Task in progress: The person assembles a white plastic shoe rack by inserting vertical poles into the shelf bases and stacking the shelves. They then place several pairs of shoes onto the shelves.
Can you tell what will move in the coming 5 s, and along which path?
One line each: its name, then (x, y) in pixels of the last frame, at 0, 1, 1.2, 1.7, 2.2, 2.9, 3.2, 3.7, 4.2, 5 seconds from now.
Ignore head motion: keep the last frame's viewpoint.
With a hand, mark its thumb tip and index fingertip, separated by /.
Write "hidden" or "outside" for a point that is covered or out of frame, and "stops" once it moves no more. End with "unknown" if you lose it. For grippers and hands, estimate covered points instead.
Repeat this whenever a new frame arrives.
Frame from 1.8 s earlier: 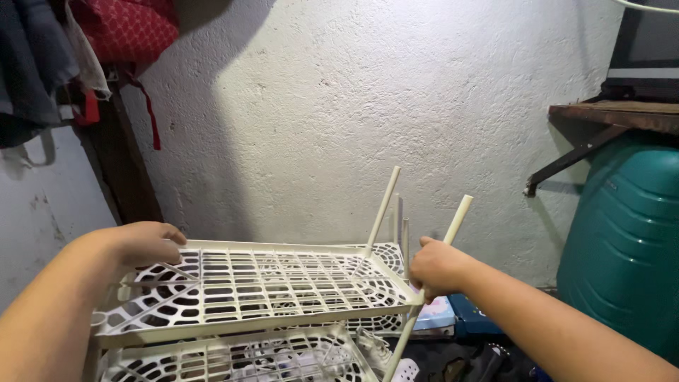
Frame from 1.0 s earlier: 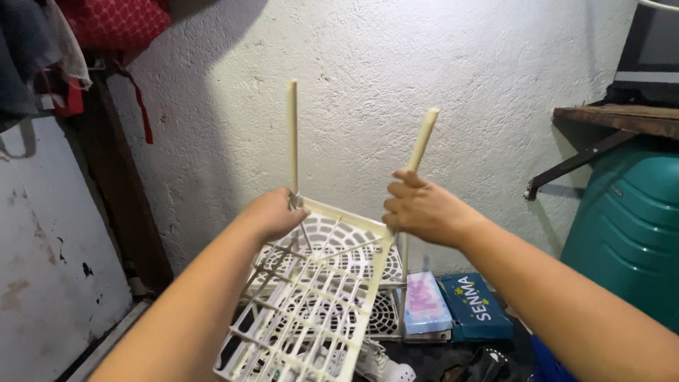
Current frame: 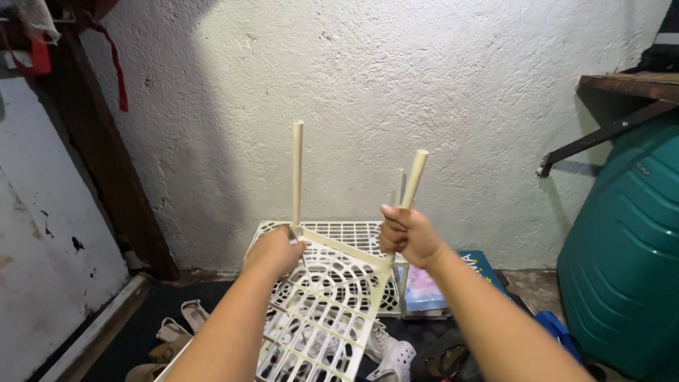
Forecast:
two-tier white plastic shelf section: (308, 329) (300, 345) (303, 343) (297, 347) (292, 347) (290, 323) (271, 314) (224, 309) (199, 326) (184, 331)
white plastic pole: (406, 207) (403, 210) (401, 205) (400, 215) (395, 221) (370, 177) (324, 157) (234, 178) (262, 183) (232, 226)
white plastic pole: (297, 174) (297, 175) (297, 177) (296, 178) (292, 180) (261, 172) (224, 174) (160, 212) (131, 233) (119, 249)
left hand: (306, 245)/(291, 237) (305, 247)/(290, 242) (306, 249)/(291, 243) (300, 248)/(290, 244) (298, 252)/(287, 245) (282, 240)/(270, 235) (255, 238)/(243, 230) (199, 255)/(188, 256) (176, 276)/(170, 279) (164, 285)/(153, 290)
right hand: (383, 205)/(407, 226) (388, 203)/(388, 221) (380, 211)/(405, 226) (383, 213)/(387, 226) (378, 231)/(374, 240) (350, 192)/(371, 206) (317, 179)/(343, 190) (229, 191)/(234, 206) (255, 194)/(253, 209) (231, 241)/(239, 249)

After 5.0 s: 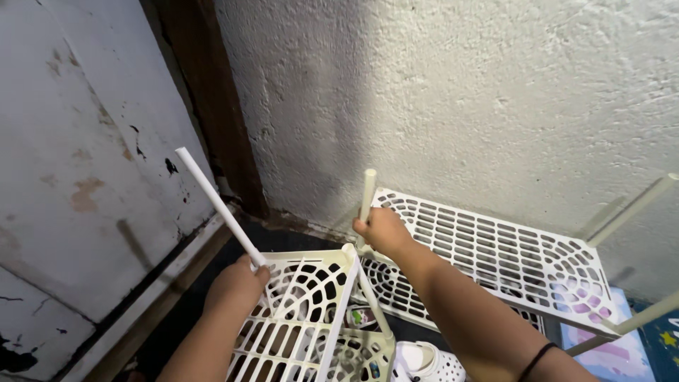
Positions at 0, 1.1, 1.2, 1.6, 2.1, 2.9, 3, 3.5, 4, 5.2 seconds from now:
two-tier white plastic shelf section: (284, 340) outside outside outside outside outside outside outside outside outside
white plastic pole: (220, 205) (380, 174) (431, 177) outside outside outside outside outside outside outside
left hand: (267, 270)/(253, 266) (395, 290)/(374, 270) (426, 307)/(403, 283) outside outside outside outside outside outside outside
right hand: (356, 223)/(363, 234) (527, 278)/(502, 257) (600, 290)/(561, 257) (649, 345)/(635, 301) outside (664, 349)/outside (656, 331)/(651, 350) outside outside outside

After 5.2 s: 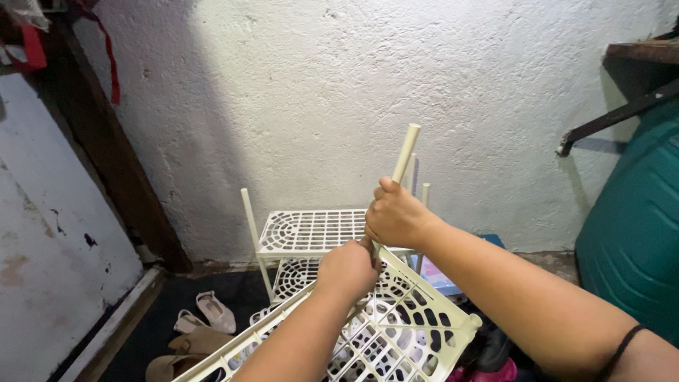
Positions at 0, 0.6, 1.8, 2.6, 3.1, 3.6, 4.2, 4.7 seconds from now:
two-tier white plastic shelf section: (350, 352) (307, 334) (260, 292) (265, 283) (257, 277) (248, 267) (248, 291) (275, 261)
white plastic pole: (395, 183) (507, 125) (290, 187) (262, 184) (259, 182) stops
left hand: (377, 260)/(366, 253) (318, 249)/(309, 241) (252, 241)/(245, 238) (266, 239)/(259, 238) (256, 218)/(248, 222) (240, 200)/(238, 181) (240, 214)/(224, 181) (262, 163)/(254, 173)
right hand: (375, 225)/(393, 225) (469, 106)/(474, 127) (292, 179)/(291, 160) (261, 175)/(256, 165) (259, 175)/(255, 163) (258, 177)/(252, 162) (286, 223)/(283, 234) (337, 179)/(321, 186)

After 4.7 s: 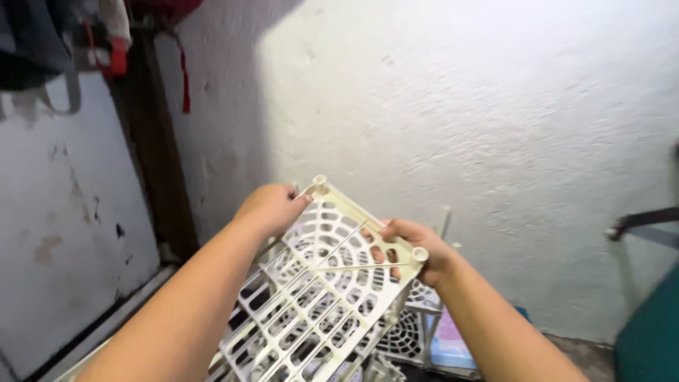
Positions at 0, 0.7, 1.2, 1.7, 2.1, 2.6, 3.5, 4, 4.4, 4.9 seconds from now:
two-tier white plastic shelf section: (302, 308) (487, 219) (476, 200) (362, 134) (314, 138) (351, 163) (373, 166) stops
left hand: (309, 198)/(297, 205) (484, 347)/(527, 231) (393, 216)/(417, 194) (292, 164)/(271, 142) (275, 195)/(277, 187) (310, 201)/(319, 201) (333, 218)/(329, 212) (334, 225)/(332, 222) stops
right hand: (386, 232)/(367, 236) outside outside (589, 278)/(585, 255) (470, 317)/(467, 297) (449, 284)/(450, 271) (474, 244)/(476, 234) stops

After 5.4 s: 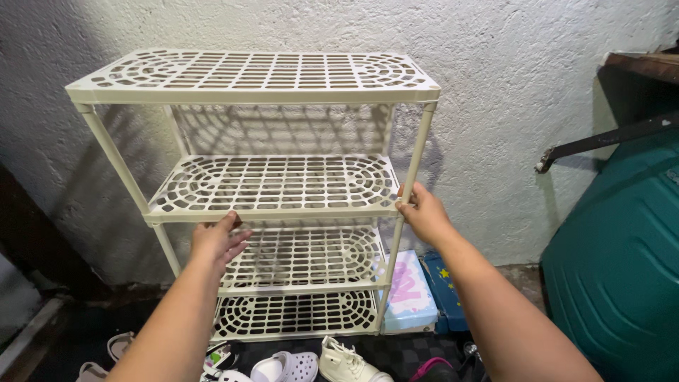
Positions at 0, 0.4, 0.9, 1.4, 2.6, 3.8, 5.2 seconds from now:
two-tier white plastic shelf section: (265, 136) (265, 135) (264, 141) (271, 146) (283, 136) (263, 154) (291, 141)
left hand: (232, 215)/(226, 217) (293, 228)/(278, 190) (293, 244)/(308, 208) (401, 224)/(390, 202) (385, 174)/(372, 161) (372, 195)/(371, 180) (181, 240)/(164, 229)
right hand: (398, 205)/(400, 193) (395, 207)/(399, 196) (393, 209)/(397, 199) (393, 229)/(396, 214) (368, 191)/(371, 176) (375, 194)/(375, 189) (211, 230)/(214, 204)

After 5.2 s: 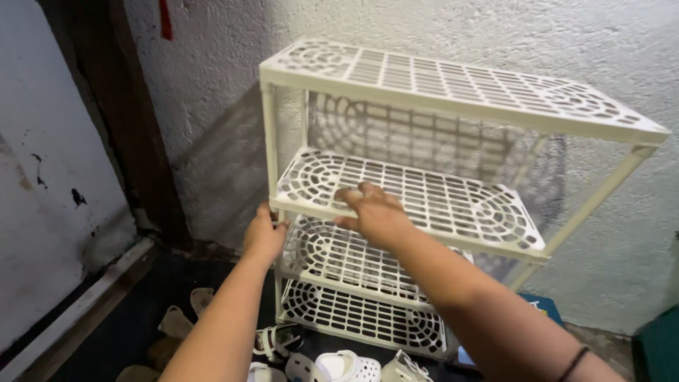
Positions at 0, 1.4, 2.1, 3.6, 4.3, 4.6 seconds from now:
left hand: (286, 221)/(271, 207) (276, 226)/(270, 208) (316, 208)/(309, 175) (294, 161)/(292, 160) (296, 152)/(295, 157) (296, 157)/(298, 161)
right hand: (335, 221)/(337, 195) (339, 216)/(343, 194) (346, 220)/(347, 195) (363, 215)/(351, 210) stops

